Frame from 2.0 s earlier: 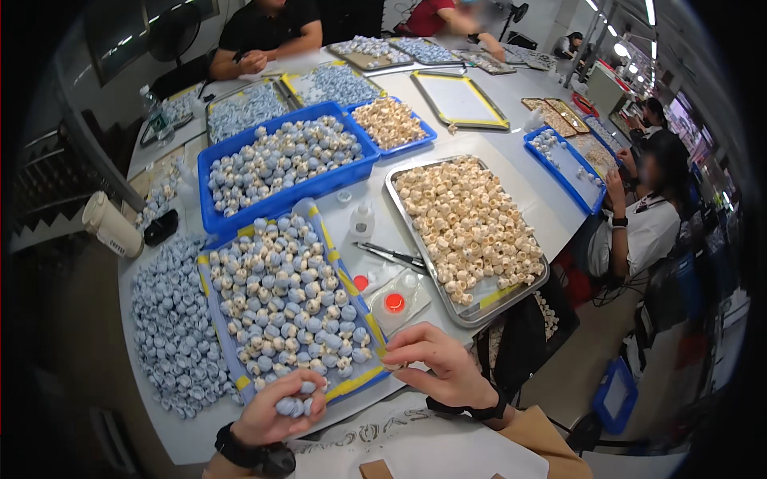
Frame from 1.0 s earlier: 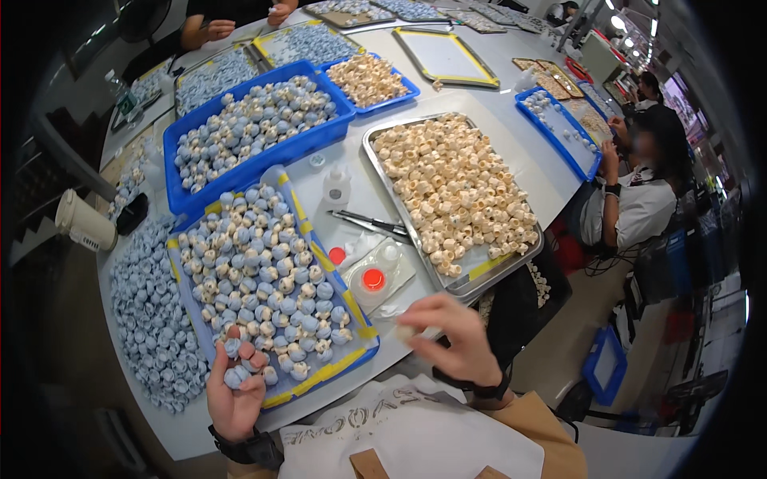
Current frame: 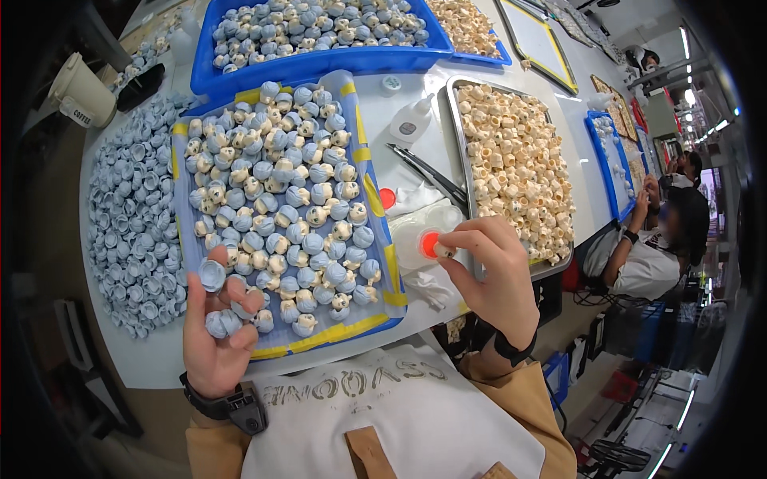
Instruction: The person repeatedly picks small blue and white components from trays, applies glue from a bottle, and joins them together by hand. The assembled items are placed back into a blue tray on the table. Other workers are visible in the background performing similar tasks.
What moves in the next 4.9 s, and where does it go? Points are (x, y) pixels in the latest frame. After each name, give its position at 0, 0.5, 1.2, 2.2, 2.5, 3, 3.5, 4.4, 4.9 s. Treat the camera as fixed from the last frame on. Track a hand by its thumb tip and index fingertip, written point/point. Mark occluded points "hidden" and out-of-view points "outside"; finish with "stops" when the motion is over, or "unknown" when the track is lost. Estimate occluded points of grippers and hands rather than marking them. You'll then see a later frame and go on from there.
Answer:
cream doll head: (445, 249) (452, 248) (329, 347) (329, 336) (342, 335) (351, 303) (344, 318) (334, 343) hidden
light blue doll hair cap: (212, 275) (301, 328) (320, 340) (313, 333) (324, 335) hidden hidden hidden hidden
light blue doll hair cap: (221, 323) hidden hidden hidden hidden hidden hidden hidden (205, 344)
left hand: (190, 273)/(223, 249) (281, 332)/(315, 313) (308, 319)/(323, 331) (298, 305)/(319, 345) (311, 305)/(330, 352) (340, 281)/(358, 311) (327, 279)/(362, 291) (324, 355)/(336, 361) (193, 290)/(228, 326)
right hand: (449, 260)/(447, 245) (456, 264)/(463, 244) (349, 358)/(336, 339) (329, 351)/(323, 322) (340, 356)/(333, 312) (335, 338)/(330, 290) (302, 319)/(298, 267) (367, 384)/(368, 315) (516, 248)/(526, 231)

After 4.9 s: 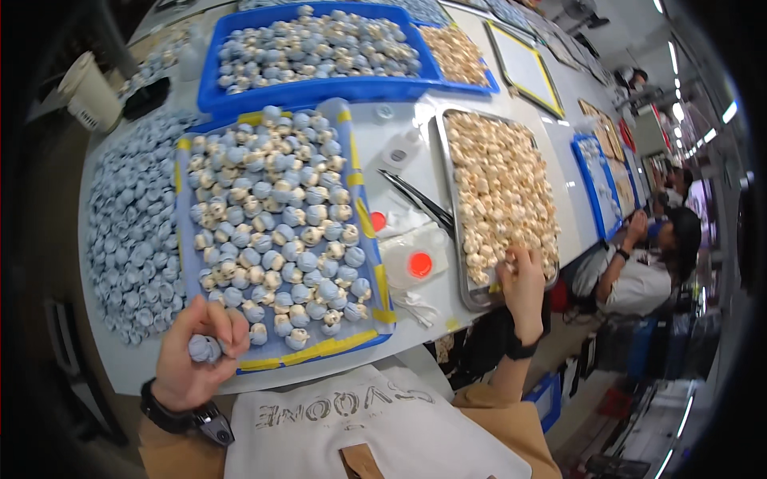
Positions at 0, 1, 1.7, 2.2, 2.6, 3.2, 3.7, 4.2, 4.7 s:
cream doll head: hidden (326, 392) (437, 269) (435, 272) (357, 366) (323, 338) (314, 325) hidden hidden
light blue doll hair cap: hidden hidden (306, 353) (307, 348) (324, 346) (311, 335) (304, 324) hidden hidden
light blue doll hair cap: hidden hidden (278, 350) (280, 341) (293, 334) (281, 333) (288, 334) (294, 336) (306, 368)
light blue doll hair cap: (203, 348) (284, 377) (263, 355) (261, 348) (274, 344) (267, 342) (272, 353) (277, 363) (283, 374)
left hand: (194, 297)/(226, 333) (316, 381)/(329, 384) (298, 355)/(320, 332) (289, 350)/(311, 330) (305, 341)/(325, 323) (301, 329)/(314, 302) (302, 329)/(315, 335) (300, 334)/(321, 328) (320, 397)/(338, 368)
right hand: (502, 269)/(511, 253) (335, 395)/(319, 369) (438, 283)/(443, 258) (433, 284)/(445, 265) (354, 379)/(365, 359) (316, 362)/(328, 320) (355, 393)/(350, 318) (509, 269)/(519, 258) (347, 395)/(349, 373)

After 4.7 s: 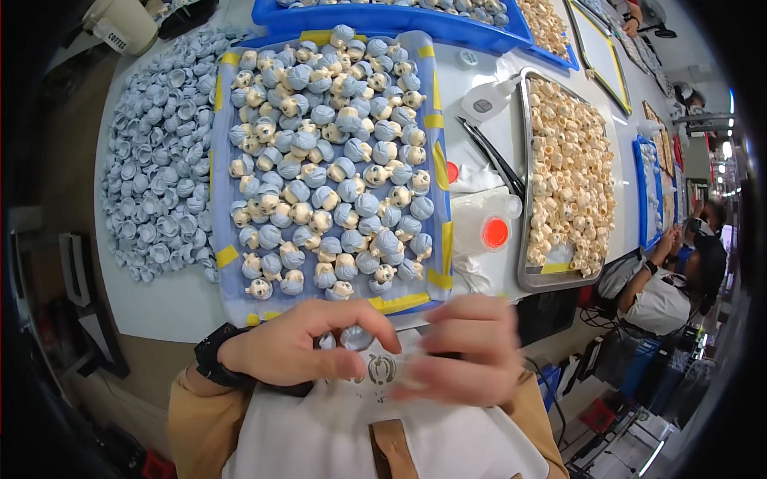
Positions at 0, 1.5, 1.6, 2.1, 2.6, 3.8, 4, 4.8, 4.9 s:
cream doll head: (400, 390) (508, 243) (508, 245) (395, 317) (397, 329) hidden hidden hidden hidden
light blue doll hair cap: (356, 338) (353, 307) (347, 302) (380, 306) (382, 325) hidden hidden hidden hidden
cream doll head: hidden hidden hidden hidden hidden hidden (574, 277) (379, 318) (389, 319)
light blue doll hair cap: (327, 342) (294, 309) (294, 304) (310, 310) (316, 322) (334, 314) (350, 329) (357, 314) (357, 312)
left hand: (370, 376)/(393, 341) (346, 324)/(362, 278) (337, 315)/(354, 273) (364, 326)/(379, 288) (374, 345)/(384, 296) (330, 332)/(356, 318) (339, 348)/(366, 329) (371, 338)/(391, 320) (372, 342)/(396, 321)
right hand: (399, 374)/(417, 355) (508, 255)/(521, 235) (506, 259)/(523, 242) (400, 333)/(412, 303) (391, 355)/(407, 307) (562, 260)/(568, 252) (556, 279)/(567, 273) (369, 343)/(368, 325) (379, 340)/(373, 323)

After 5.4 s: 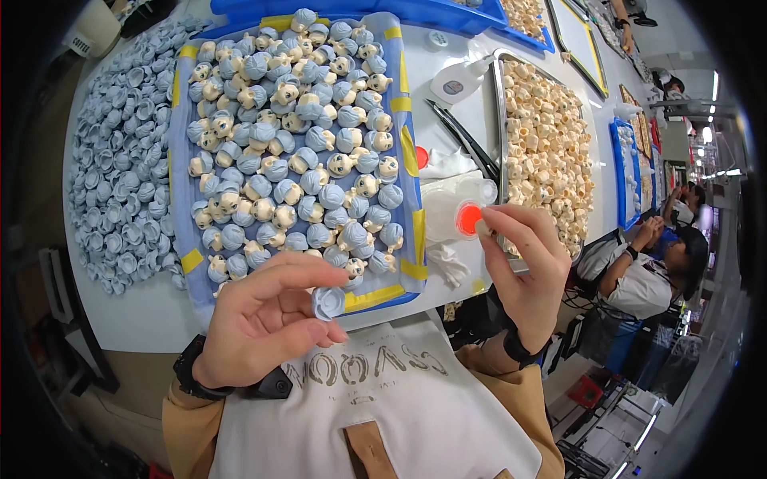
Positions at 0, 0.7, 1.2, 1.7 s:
cream doll head: (484, 226) (484, 247) (374, 334) hidden
light blue doll hair cap: (328, 302) (344, 306) (359, 331) (337, 323)
left hand: (323, 329)/(338, 272) (330, 328)/(342, 276) (346, 350)/(352, 297) (338, 346)/(337, 253)
right hand: (490, 241)/(492, 214) (475, 261)/(493, 243) (372, 353)/(376, 319) (346, 352)/(344, 317)

